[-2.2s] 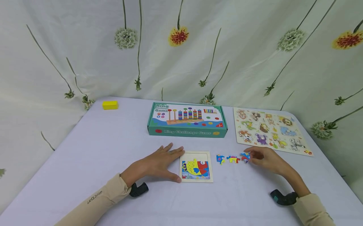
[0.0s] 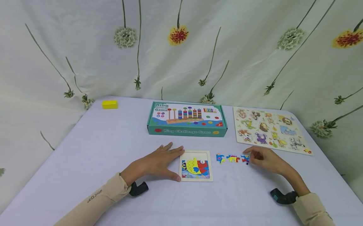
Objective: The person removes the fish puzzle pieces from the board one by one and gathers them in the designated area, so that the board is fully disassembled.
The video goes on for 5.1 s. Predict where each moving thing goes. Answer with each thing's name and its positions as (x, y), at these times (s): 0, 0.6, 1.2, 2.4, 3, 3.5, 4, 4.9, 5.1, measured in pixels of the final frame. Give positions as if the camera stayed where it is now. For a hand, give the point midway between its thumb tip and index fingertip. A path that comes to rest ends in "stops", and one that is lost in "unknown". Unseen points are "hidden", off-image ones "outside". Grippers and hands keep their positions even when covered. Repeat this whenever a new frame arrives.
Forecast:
right hand: (239, 157) (223, 151) (198, 156) (185, 163) stops

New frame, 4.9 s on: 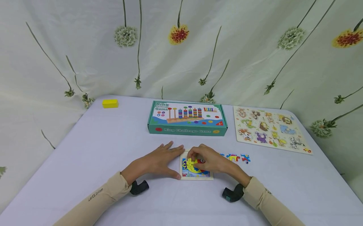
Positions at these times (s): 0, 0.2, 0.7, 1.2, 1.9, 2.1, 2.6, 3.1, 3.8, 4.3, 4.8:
yellow and blue fish tail puzzle piece: (188, 163) (188, 163) (188, 163) (188, 163) (188, 163) (188, 162) (191, 159) (203, 160) (220, 162) (224, 166) (223, 169)
right hand: (184, 162) (184, 162) (184, 162) (183, 161) (183, 161) (183, 160) (186, 158) (198, 159) (215, 162) (220, 165) (219, 168)

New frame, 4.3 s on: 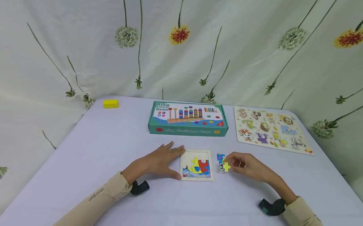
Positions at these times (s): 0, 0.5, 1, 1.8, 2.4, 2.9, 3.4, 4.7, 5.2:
right hand: (220, 166) (220, 169) (220, 169) (220, 168) (219, 168) (219, 167) (214, 160) (191, 160) (191, 161)

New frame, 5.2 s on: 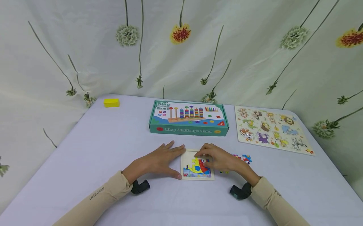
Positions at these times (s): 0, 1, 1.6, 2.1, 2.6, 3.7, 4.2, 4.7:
yellow fish body puzzle piece: (197, 164) (197, 163) (197, 163) (197, 163) (197, 162) (204, 163) (218, 164) (231, 166)
right hand: (191, 160) (191, 160) (191, 159) (190, 159) (190, 159) (197, 159) (211, 160) (225, 163)

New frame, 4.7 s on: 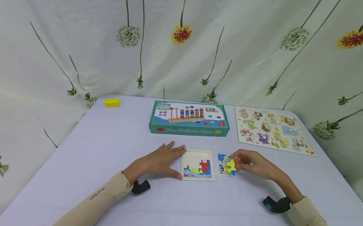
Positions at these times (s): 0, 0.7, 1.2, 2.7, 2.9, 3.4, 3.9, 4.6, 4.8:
yellow fish body puzzle piece: (231, 166) (238, 170) stops
right hand: (225, 164) (232, 166) (232, 166) (228, 160) (224, 155) (210, 155) (198, 160) (199, 164) (199, 164)

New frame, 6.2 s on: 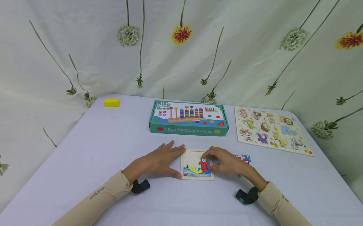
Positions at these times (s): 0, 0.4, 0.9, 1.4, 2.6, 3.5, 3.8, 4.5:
red fish head puzzle piece: (205, 163) (206, 160) (217, 155) (232, 155) (250, 168) stops
right hand: (198, 163) (199, 159) (210, 155) (226, 156) (246, 168) (245, 170) (245, 170) (237, 159)

